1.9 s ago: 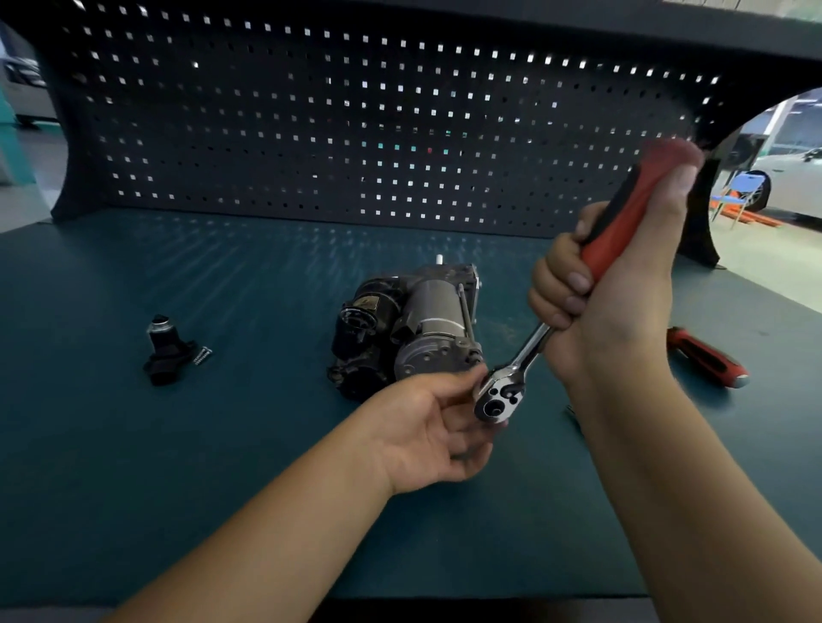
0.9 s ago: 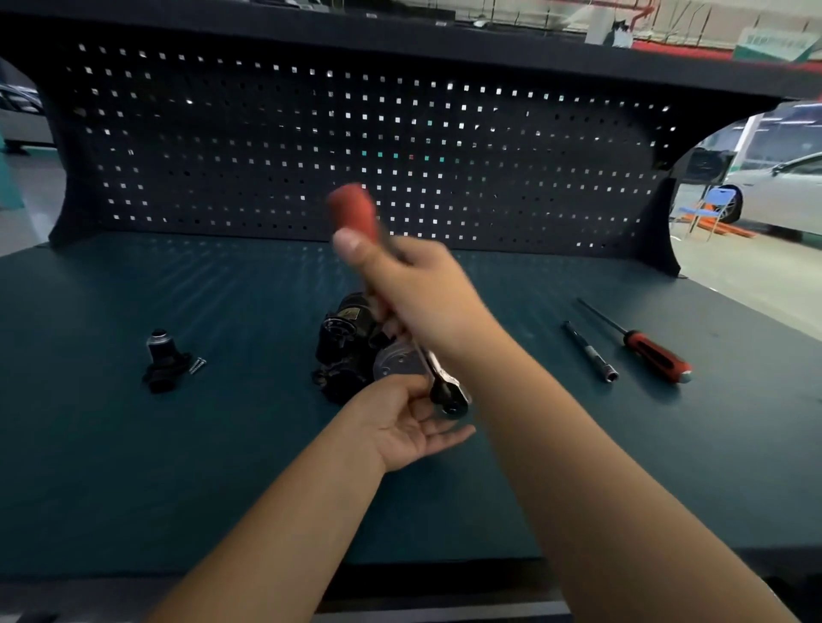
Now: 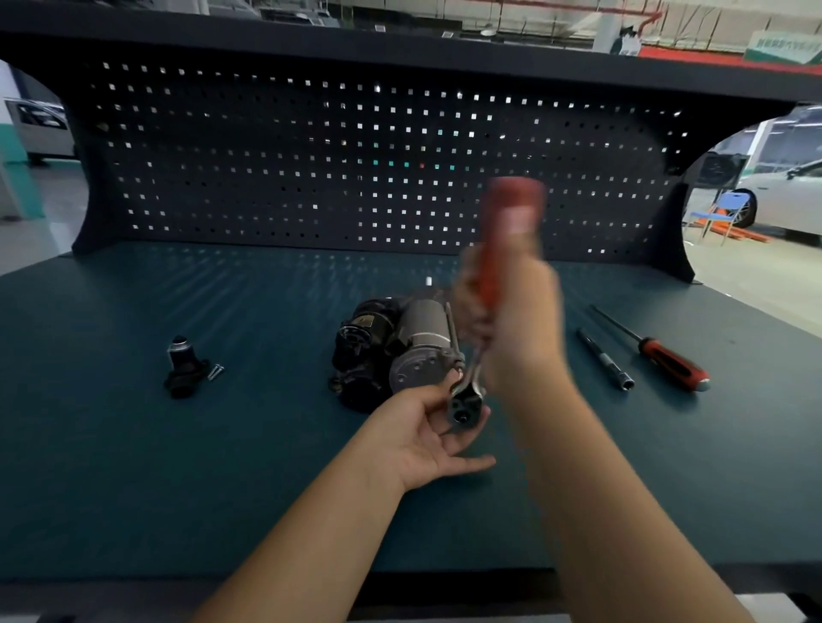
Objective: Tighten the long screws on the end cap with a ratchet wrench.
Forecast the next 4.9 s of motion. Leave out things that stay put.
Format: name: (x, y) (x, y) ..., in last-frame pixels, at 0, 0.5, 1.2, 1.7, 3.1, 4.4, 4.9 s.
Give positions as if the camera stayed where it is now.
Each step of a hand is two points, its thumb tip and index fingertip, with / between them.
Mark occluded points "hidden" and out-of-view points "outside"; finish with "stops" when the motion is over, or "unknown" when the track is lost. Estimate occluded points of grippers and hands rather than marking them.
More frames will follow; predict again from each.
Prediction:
red-handled ratchet wrench: (489, 308) (418, 321) (561, 329) (559, 326) (501, 306) (529, 309) (470, 316)
left hand: (468, 393)/(473, 393) (460, 416)/(466, 406) (467, 386)/(483, 390) (457, 375)/(478, 391) (471, 382)/(494, 385) (473, 371)/(501, 380) (485, 363)/(512, 370)
right hand: (506, 211)/(471, 275) (381, 250)/(397, 311) (651, 253)/(569, 289) (647, 255)/(566, 286) (523, 216)/(478, 273) (592, 218)/(516, 274) (443, 327)/(464, 360)

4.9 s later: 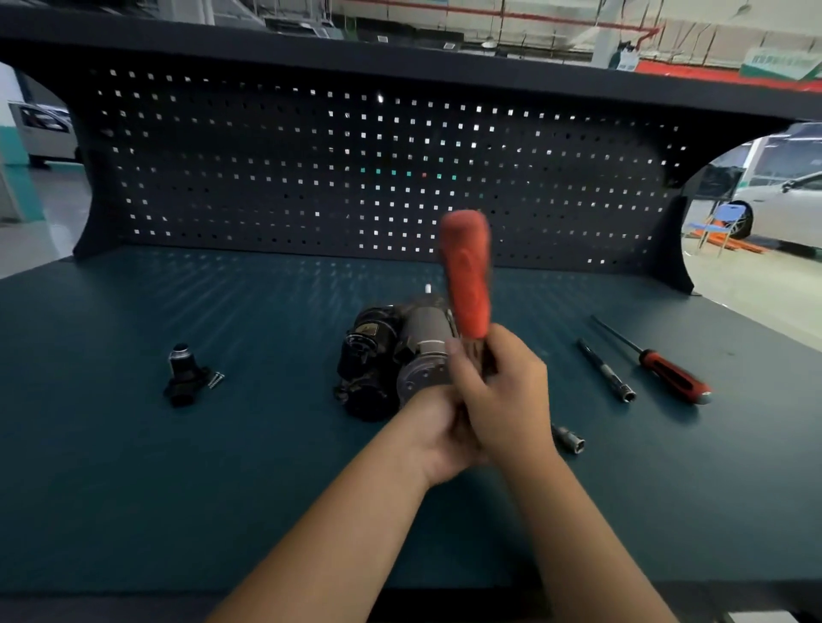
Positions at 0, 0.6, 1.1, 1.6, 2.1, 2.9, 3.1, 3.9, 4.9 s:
red-handled ratchet wrench: (473, 328) (525, 320) (521, 324) (479, 318) (574, 334) (569, 333) (453, 324) (583, 352) (434, 338)
left hand: (487, 374)/(514, 382) (476, 390)/(498, 395) (471, 374)/(504, 383) (481, 391)/(498, 396) (475, 386)/(503, 393) (475, 380)/(496, 385) (490, 395)/(503, 396) (476, 376)/(505, 385) (480, 386)/(500, 392)
right hand: (445, 338)/(467, 372) (485, 317)/(492, 376) (479, 344)/(486, 385) (462, 348)/(473, 380) (538, 347)/(519, 378) (522, 344)/(517, 369) (453, 359)/(451, 358) (545, 349)/(536, 367) (434, 369)/(438, 365)

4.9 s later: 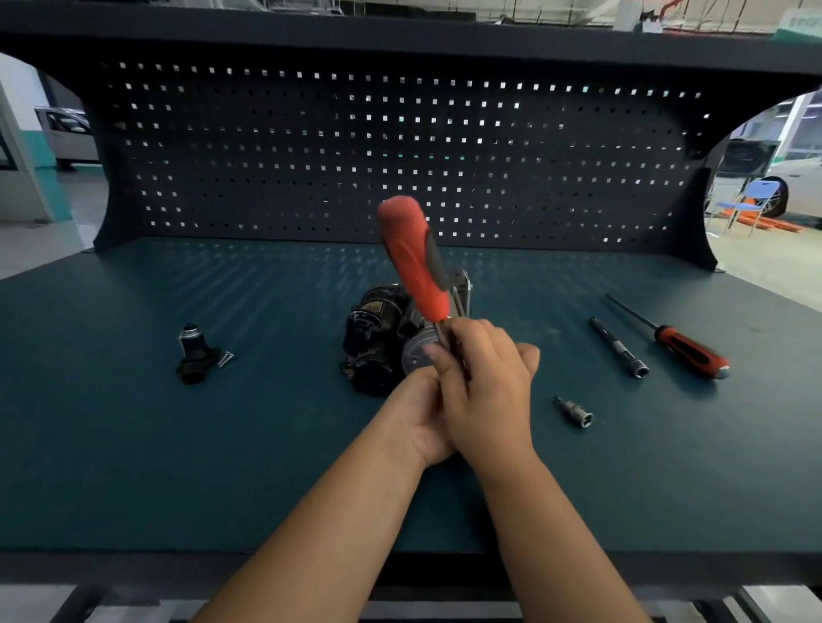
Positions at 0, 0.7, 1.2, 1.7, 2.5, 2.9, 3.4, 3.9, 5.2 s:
red-handled ratchet wrench: (433, 308) (460, 303) (585, 331) (557, 298) (581, 310) (458, 300) (403, 327) (430, 317) (563, 316)
left hand: (481, 357)/(502, 362) (479, 365)/(491, 368) (483, 355)/(507, 358) (477, 350)/(508, 351) (476, 352)/(499, 350) (481, 347)/(503, 351) (455, 356)/(464, 354) (485, 352)/(495, 354) (472, 348)/(509, 358)
right hand: (433, 339)/(438, 337) (449, 333)/(450, 339) (563, 327)/(541, 347) (514, 316)/(507, 339) (533, 314)/(534, 346) (453, 326)/(455, 334) (424, 342)/(431, 343) (438, 339)/(442, 347) (515, 321)/(510, 350)

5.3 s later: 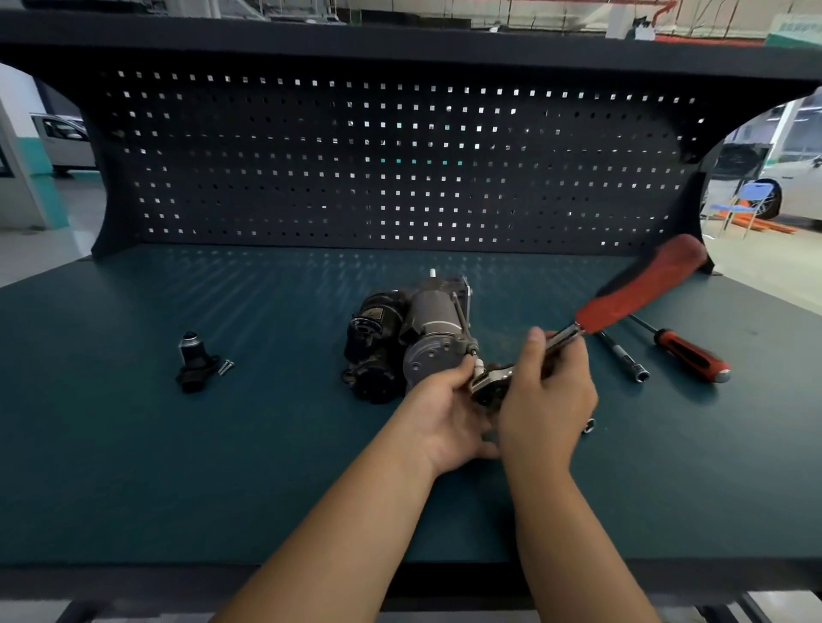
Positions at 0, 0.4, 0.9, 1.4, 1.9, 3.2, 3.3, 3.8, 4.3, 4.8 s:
red-handled ratchet wrench: (584, 324) (536, 307) (548, 305) (542, 304) (574, 308) (427, 325) (497, 306) (448, 304) (527, 290) (612, 300)
left hand: (472, 356)/(505, 366) (478, 355)/(517, 363) (487, 355)/(514, 364) (491, 357)/(514, 363) (489, 354)/(510, 365) (478, 355)/(497, 364) (486, 358)/(507, 362) (498, 356)/(516, 364) (478, 359)/(499, 361) (398, 353)/(348, 300)
right hand: (537, 329)/(531, 358) (497, 322)/(494, 348) (507, 323)/(503, 346) (505, 323)/(499, 347) (528, 321)/(520, 357) (438, 345)/(447, 365) (472, 326)/(473, 361) (446, 331)/(450, 345) (493, 311)/(503, 357) (594, 309)/(595, 335)

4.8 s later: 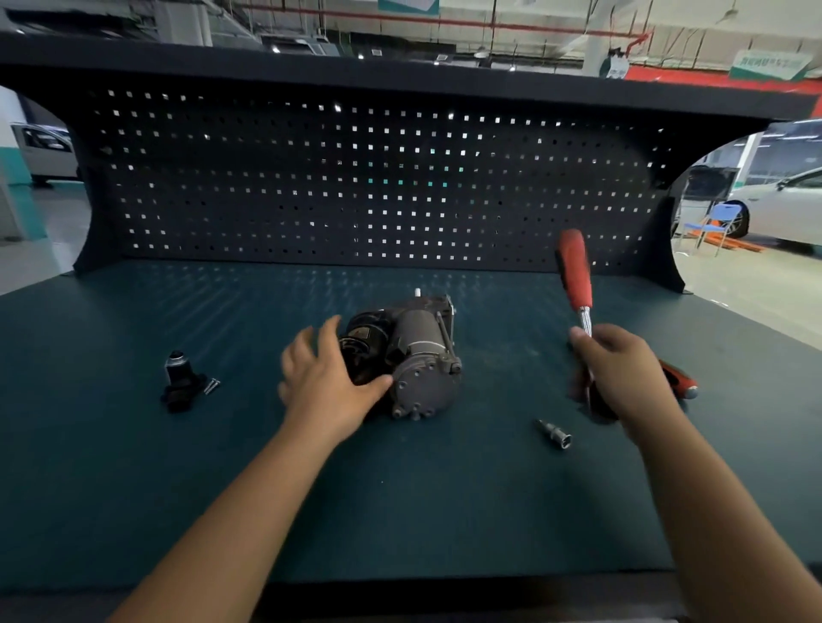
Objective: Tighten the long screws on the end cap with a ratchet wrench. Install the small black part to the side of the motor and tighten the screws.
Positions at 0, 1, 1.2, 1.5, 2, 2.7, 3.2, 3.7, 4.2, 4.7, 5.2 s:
red-handled ratchet wrench: (586, 321) (587, 393) stops
silver and black motor assembly: (405, 357) (398, 373) (399, 388) (380, 385) (377, 368) stops
small black plastic part: (181, 383) (181, 383) (181, 383) (181, 383) (180, 373) (179, 358) (425, 306) (431, 346) (430, 367) stops
left hand: (384, 371)/(335, 320) (367, 385)/(343, 349) (388, 416)/(364, 358) (398, 415)/(373, 356) (218, 335)/(184, 296) (177, 339)/(162, 332) (415, 304)/(398, 307) (403, 344)/(424, 323) (406, 374)/(413, 346) (408, 377)/(411, 352) (406, 378)/(410, 364)
right hand: (569, 329)/(570, 354) (460, 385)/(468, 371) (436, 379)/(476, 365) (429, 374)/(485, 331) (441, 349)/(444, 339) (464, 344)/(466, 342) (440, 324)/(430, 334) (446, 350)/(436, 327) (447, 381)/(443, 346) (448, 371)/(439, 352) (445, 363)/(438, 364)

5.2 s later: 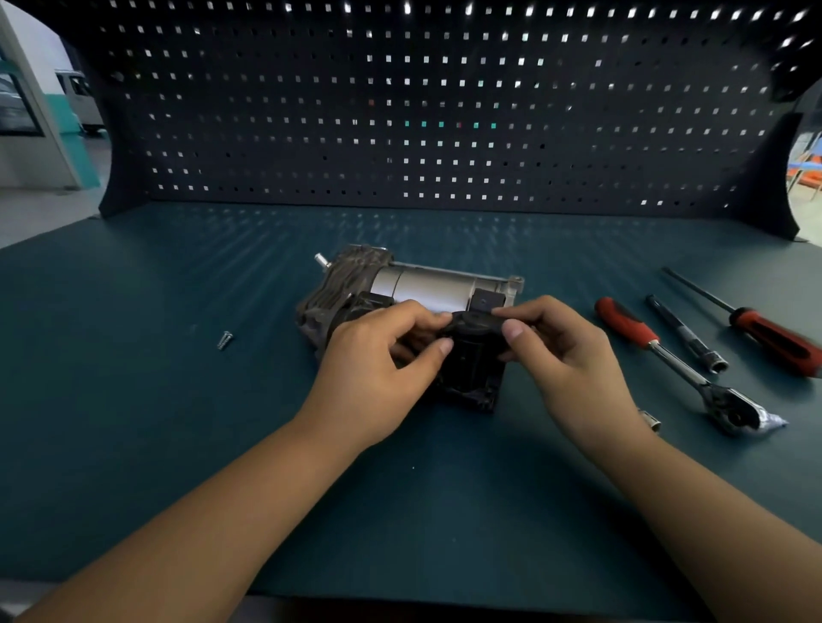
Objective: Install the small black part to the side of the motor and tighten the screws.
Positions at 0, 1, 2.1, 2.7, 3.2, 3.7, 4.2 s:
small black plastic part: (473, 331) (478, 338) (470, 341) (473, 345) (478, 346) (484, 345) (486, 342)
small silver screw: (226, 340) (226, 340) (226, 340) (238, 341) (247, 342) (379, 297) (451, 316)
left hand: (446, 343)/(453, 324) (446, 347)/(458, 317) (452, 318)/(450, 322) (225, 331)/(229, 316) (257, 347)/(254, 336) (377, 291)/(377, 270) (445, 304)/(451, 293)

